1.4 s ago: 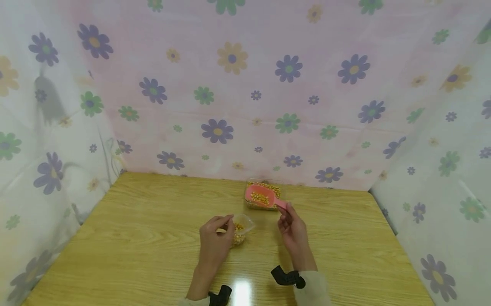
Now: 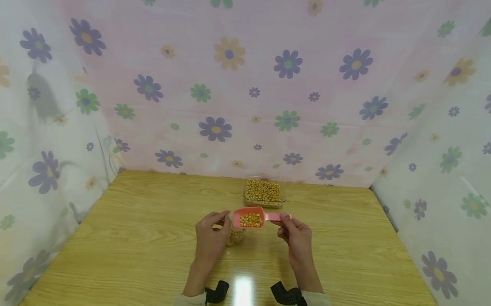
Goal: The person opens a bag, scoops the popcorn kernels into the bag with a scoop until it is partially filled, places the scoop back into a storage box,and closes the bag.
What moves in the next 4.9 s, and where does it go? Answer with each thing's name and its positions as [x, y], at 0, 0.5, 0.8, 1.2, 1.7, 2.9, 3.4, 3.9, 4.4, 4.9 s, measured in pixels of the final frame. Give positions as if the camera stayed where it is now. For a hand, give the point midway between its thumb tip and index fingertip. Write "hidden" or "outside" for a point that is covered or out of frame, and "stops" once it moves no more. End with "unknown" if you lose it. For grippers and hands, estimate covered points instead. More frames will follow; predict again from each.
pink plastic scoop: [254, 218] [251, 218] [252, 220] [253, 220] [263, 213] [272, 193] [270, 194] stops
right hand: [274, 214] [269, 214] [265, 216] [266, 216] [283, 210] [281, 191] [282, 191] [281, 192] stops

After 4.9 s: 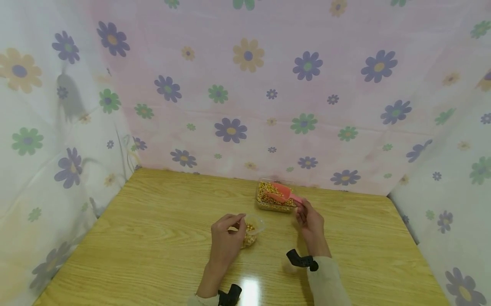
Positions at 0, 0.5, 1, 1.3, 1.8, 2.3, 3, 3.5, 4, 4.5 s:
pink plastic scoop: [282, 194] [282, 193] [278, 201] [275, 209] [270, 224] [269, 226] [276, 221] [292, 194] [291, 197] [284, 197]
right hand: [297, 199] [300, 197] [300, 202] [297, 209] [292, 222] [291, 224] [289, 220] [298, 195] stops

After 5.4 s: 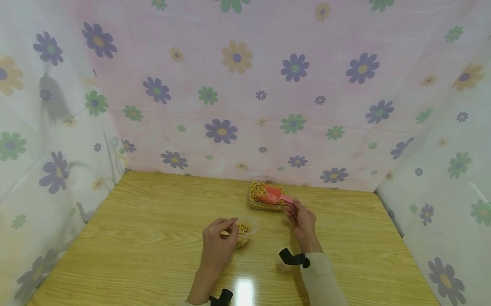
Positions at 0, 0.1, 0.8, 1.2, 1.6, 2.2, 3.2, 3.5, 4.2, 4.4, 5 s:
pink plastic scoop: [274, 196] [274, 195] [273, 192] [270, 195] [267, 210] [266, 225] [258, 226] [257, 227] [288, 196] [288, 194] [278, 196]
right hand: [287, 198] [287, 198] [290, 199] [289, 201] [288, 211] [287, 225] [264, 224] [262, 223] [292, 195] [291, 190] [288, 190]

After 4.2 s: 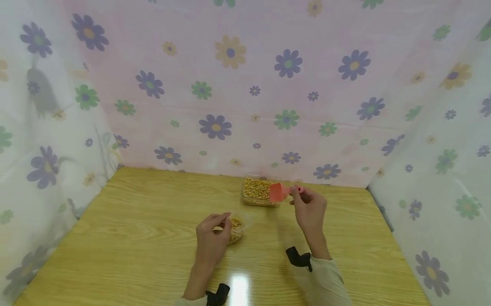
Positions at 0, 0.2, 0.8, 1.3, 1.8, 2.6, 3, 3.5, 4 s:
pink plastic scoop: [282, 192] [282, 190] [272, 192] [270, 193] [268, 191] [267, 188] [259, 198] [251, 215] [259, 218]
right hand: [286, 191] [284, 186] [282, 186] [284, 190] [283, 194] [284, 194] [277, 205] [270, 218] [280, 217]

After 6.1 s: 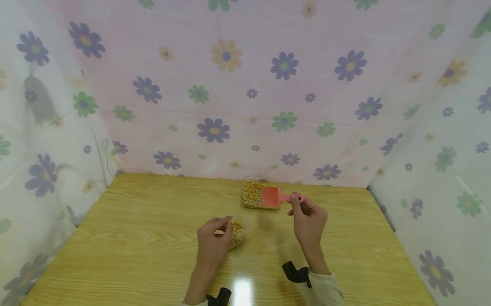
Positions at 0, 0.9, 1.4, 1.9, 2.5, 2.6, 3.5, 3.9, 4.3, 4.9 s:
pink plastic scoop: [275, 197] [265, 192] [267, 195] [268, 189] [262, 195] [262, 197] [253, 229] [256, 226] stops
right hand: [286, 196] [274, 190] [281, 194] [285, 194] [282, 198] [282, 199] [274, 226] [277, 224] [276, 219] [269, 217]

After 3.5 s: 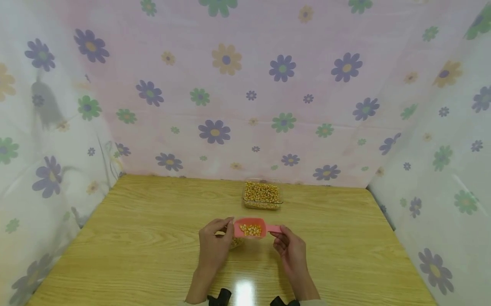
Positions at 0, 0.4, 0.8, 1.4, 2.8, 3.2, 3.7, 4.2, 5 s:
pink plastic scoop: [254, 228] [257, 226] [256, 223] [256, 222] [280, 210] [282, 195] [274, 195] stops
left hand: [230, 221] [231, 221] [231, 222] [230, 222] [230, 221] [230, 221] [229, 220] [229, 221] [232, 231]
right hand: [275, 225] [277, 224] [277, 218] [269, 216] [294, 208] [289, 193] [285, 190] [284, 193] [251, 227]

